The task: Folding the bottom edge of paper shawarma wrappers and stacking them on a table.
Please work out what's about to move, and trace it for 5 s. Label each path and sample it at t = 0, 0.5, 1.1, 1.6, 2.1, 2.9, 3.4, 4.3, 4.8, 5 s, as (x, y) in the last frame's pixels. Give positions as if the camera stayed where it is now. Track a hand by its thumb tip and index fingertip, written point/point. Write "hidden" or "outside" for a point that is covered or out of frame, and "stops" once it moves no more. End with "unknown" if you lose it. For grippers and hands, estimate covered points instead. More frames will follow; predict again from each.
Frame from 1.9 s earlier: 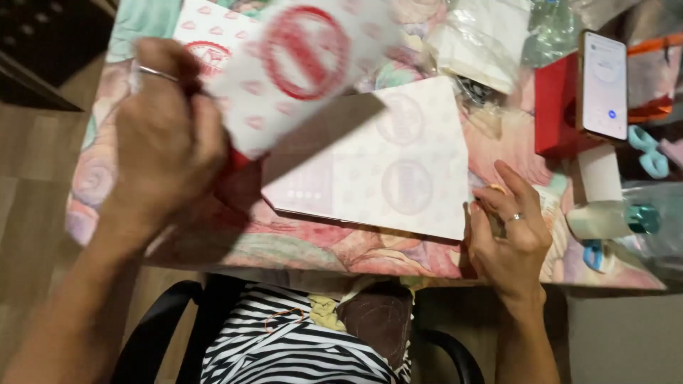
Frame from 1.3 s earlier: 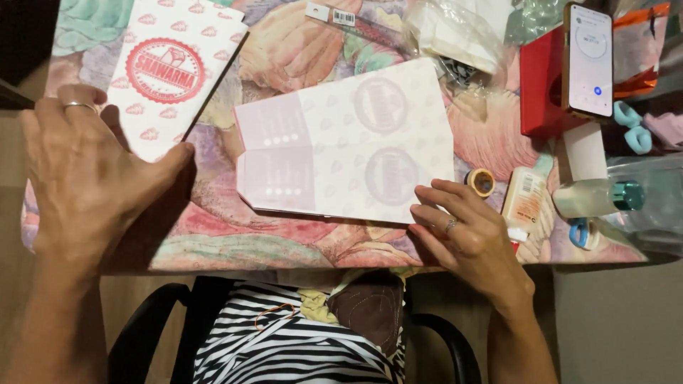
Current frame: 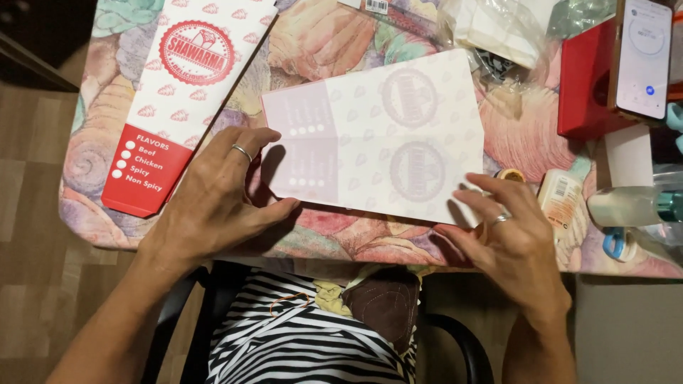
left hand: (294, 201)/(274, 136) (295, 201)/(276, 154) (296, 201)/(277, 154) (317, 196)/(303, 181) (318, 181)/(302, 181) (292, 195)/(282, 183) (295, 177)/(282, 181) (328, 202)/(322, 186) (344, 235)/(344, 189) (351, 248)/(361, 196)
right hand: (443, 233)/(459, 192) (400, 215)/(407, 203) (405, 208)/(409, 202) (405, 201)/(411, 201) (360, 208)/(370, 191) (346, 202)/(349, 188) (346, 194)/(353, 191) (346, 193)/(353, 190) (408, 206)/(415, 204) (405, 207)/(408, 198)

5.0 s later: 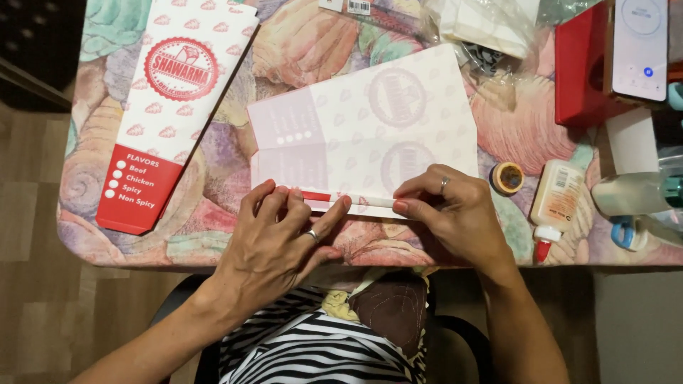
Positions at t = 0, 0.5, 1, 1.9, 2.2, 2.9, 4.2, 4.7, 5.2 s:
small round yellowish jar: (507, 177) (507, 177) (507, 177) (508, 177) (471, 188) hidden (314, 191) hidden hidden
left hand: (342, 250)/(347, 197) (357, 279)/(361, 197) (359, 282)/(371, 201) (358, 273)/(369, 197) (358, 265)/(370, 196) (358, 284)/(366, 195) (359, 278)/(326, 193) (344, 205)/(336, 197) (335, 196)/(329, 193)
right hand: (394, 205)/(397, 196) (409, 205)/(426, 200) (426, 205)/(435, 202) (501, 188)/(516, 177) (462, 198)/(474, 183) (411, 218)/(415, 204) (323, 221)/(328, 161) (365, 213)/(363, 199) (365, 211)/(364, 197)

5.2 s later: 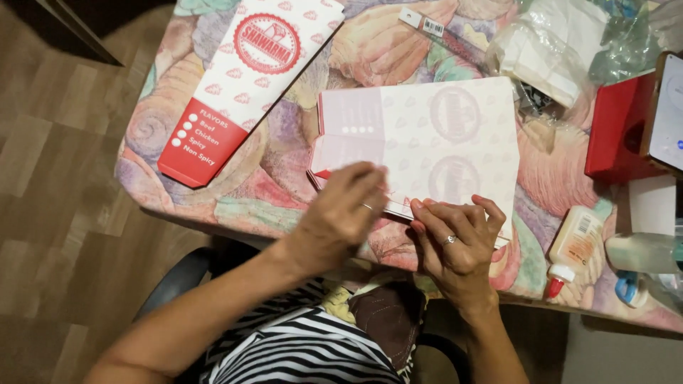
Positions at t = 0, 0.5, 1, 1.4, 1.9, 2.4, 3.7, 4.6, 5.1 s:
red and white shawarma wrapper: (418, 155) (420, 152) (419, 147) (419, 141) (416, 146) (424, 161) (427, 166) stops
left hand: (389, 197)/(383, 193) (306, 169)/(310, 153) (390, 232)/(390, 214) (400, 241)/(401, 187) (401, 240)/(400, 187) (406, 238)/(398, 186) (351, 166)/(358, 167) stops
right hand: (411, 217)/(415, 204) (415, 208)/(416, 201) (418, 200)/(416, 202) (408, 196)/(415, 191) (432, 79)/(436, 79) (415, 188)/(425, 183) (469, 218)/(471, 210) (468, 221)/(472, 214) (480, 226)/(480, 218)

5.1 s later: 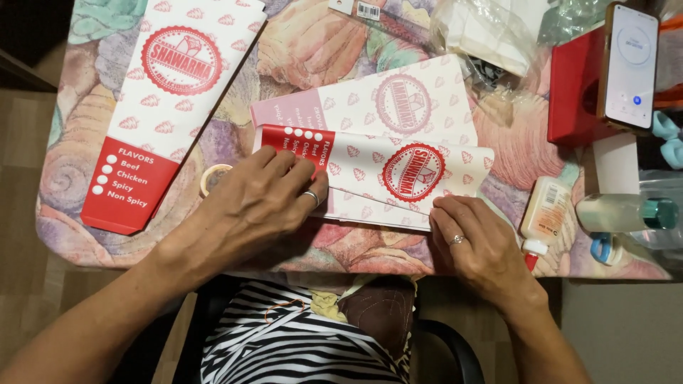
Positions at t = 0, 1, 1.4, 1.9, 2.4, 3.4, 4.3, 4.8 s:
red and white shawarma wrapper: (377, 169) (370, 177) (367, 173) (369, 172) (377, 177) (368, 171) (366, 169) (362, 173)
small round yellowish jar: (217, 180) (217, 180) (217, 180) (235, 153) (253, 126) hidden (459, 192) (391, 151)
left hand: (291, 176)/(302, 181) (314, 202)/(347, 184) (376, 296)/(369, 190) (379, 299)/(376, 186) (377, 292)/(374, 203) (374, 292)/(372, 186) (372, 288)/(371, 189) (374, 293)/(381, 199)
right hand: (438, 218)/(437, 209) (444, 235)/(427, 223) (400, 213)/(391, 183) (304, 183)/(281, 152) (264, 146)/(244, 128) (445, 163)/(444, 142) (469, 204)/(455, 183) (394, 171)/(385, 149)

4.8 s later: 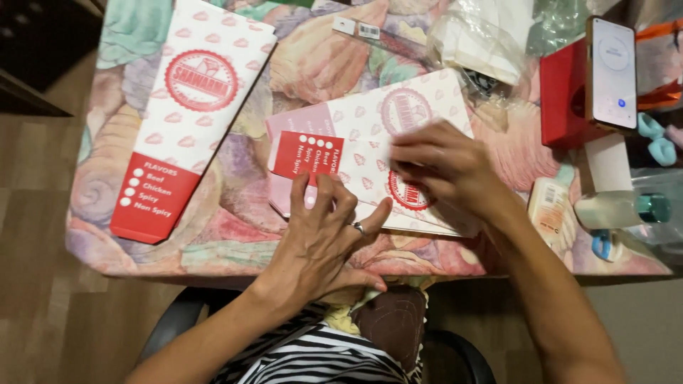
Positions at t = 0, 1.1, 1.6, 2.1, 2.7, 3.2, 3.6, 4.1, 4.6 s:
red and white shawarma wrapper: (371, 177) (378, 183) (187, 109) (181, 116) (182, 123) stops
red and white shawarma wrapper: (368, 126) (368, 126) (368, 126) (368, 126) (372, 157) stops
small round yellowish jar: (397, 156) (504, 173) stops
left hand: (386, 294)/(389, 201) (354, 206)/(394, 202) (115, 126)/(120, 119) (190, 162)/(135, 114) (291, 225)/(281, 154) (302, 219)/(279, 159) (303, 223)/(278, 174) (302, 219)/(280, 178) (300, 219)/(282, 179)
right hand: (400, 174)/(392, 154) (510, 180)/(512, 156) (466, 212)/(474, 195) (422, 232)/(423, 217) (451, 242)/(473, 194) (453, 241)/(474, 196) (435, 233)/(448, 199) (386, 225)/(395, 213) (388, 224)/(392, 215)

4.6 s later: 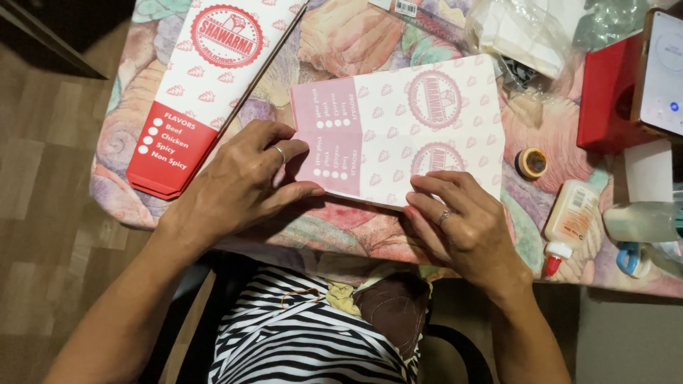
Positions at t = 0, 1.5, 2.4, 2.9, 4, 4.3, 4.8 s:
red and white shawarma wrapper: (399, 139) (401, 141) (401, 140) (402, 141) (400, 132) (401, 132) (404, 123)
left hand: (317, 191)/(304, 148) (325, 189)/(304, 152) (326, 188)/(303, 154) (321, 172)/(302, 153) (316, 180)/(310, 170) (315, 186)/(308, 177) (315, 173)/(301, 172)
right hand: (406, 207)/(412, 197) (412, 192)/(419, 192) (404, 201)/(416, 193) (396, 195)/(406, 188) (358, 191)/(368, 188) (364, 195)/(368, 190) (369, 188)/(374, 185)

